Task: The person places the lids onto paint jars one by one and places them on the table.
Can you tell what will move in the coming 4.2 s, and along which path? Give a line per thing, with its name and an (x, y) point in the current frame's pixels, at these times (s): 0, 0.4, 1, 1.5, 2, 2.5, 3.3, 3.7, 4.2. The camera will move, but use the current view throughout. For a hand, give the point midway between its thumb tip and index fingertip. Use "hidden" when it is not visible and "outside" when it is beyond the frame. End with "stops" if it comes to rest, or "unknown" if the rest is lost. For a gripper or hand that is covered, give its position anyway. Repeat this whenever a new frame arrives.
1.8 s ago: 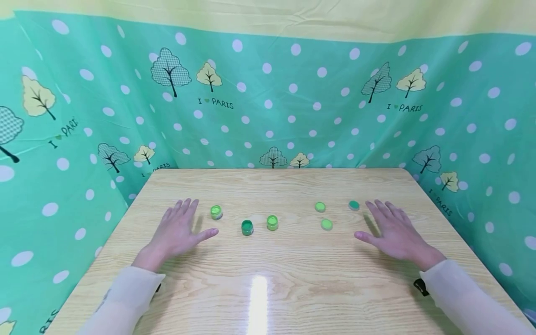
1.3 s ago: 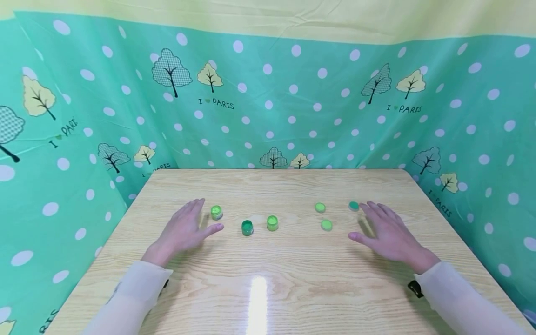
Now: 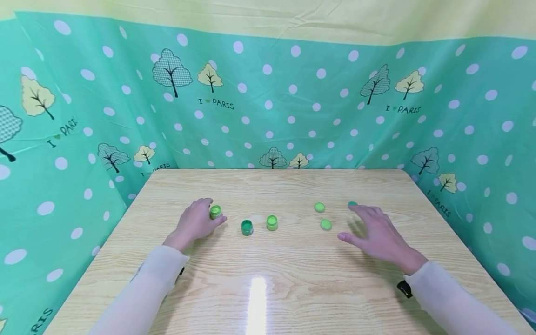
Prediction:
light green paint jar: (216, 212) (216, 212) (216, 211) (215, 210) (220, 210) (228, 213) (241, 219) (249, 223) (258, 227)
left hand: (213, 210) (213, 213) (212, 215) (212, 213) (216, 213) (225, 217) (239, 225) (246, 229) (256, 234)
right hand: (344, 221) (341, 222) (337, 222) (334, 223) (331, 222) (327, 223) (322, 225) stops

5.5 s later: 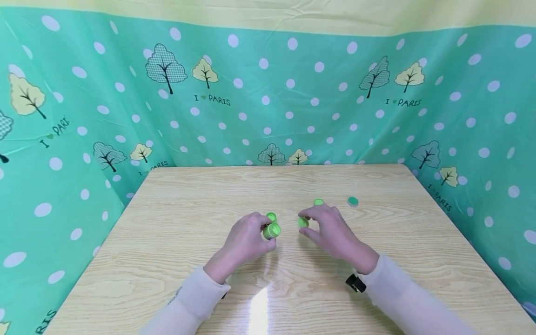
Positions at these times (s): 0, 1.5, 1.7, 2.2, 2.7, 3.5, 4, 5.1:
light green jar lid: (302, 222) (286, 233) stops
left hand: (269, 238) (274, 244) stops
right hand: (297, 225) (281, 237) (281, 237) (279, 240) stops

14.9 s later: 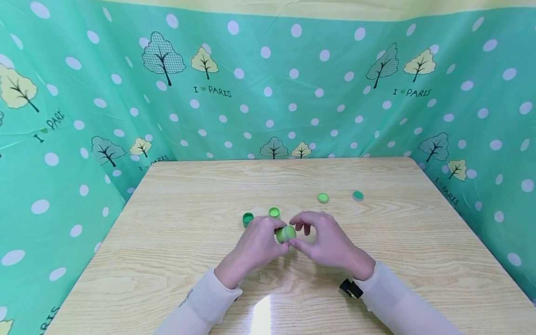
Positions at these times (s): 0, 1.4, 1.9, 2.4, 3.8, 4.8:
light green paint jar: (282, 234) (282, 236) (282, 234) (282, 235) (282, 233) (273, 225)
light green jar lid: (289, 233) (289, 232) (290, 233) (289, 233) (288, 230) (277, 222)
left hand: (286, 243) (283, 244) (285, 242) (284, 244) (286, 239) (273, 231)
right hand: (285, 237) (287, 238) (285, 236) (284, 238) (284, 236) (293, 226)

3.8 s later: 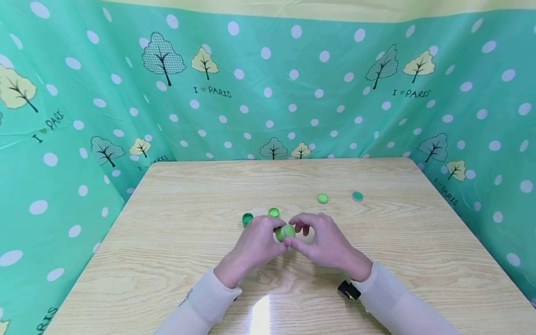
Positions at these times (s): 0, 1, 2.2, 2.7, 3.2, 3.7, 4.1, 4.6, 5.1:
light green paint jar: (281, 234) (273, 226) (229, 214) (221, 210) (221, 214) (222, 214) hidden hidden hidden
light green jar lid: (288, 231) (277, 223) (230, 211) (222, 207) (220, 211) (220, 212) hidden hidden hidden
left hand: (286, 239) (273, 231) (228, 217) (219, 213) (217, 216) (217, 212) (224, 208) (240, 216) (244, 220)
right hand: (284, 236) (293, 227) (312, 226) (316, 227) stops

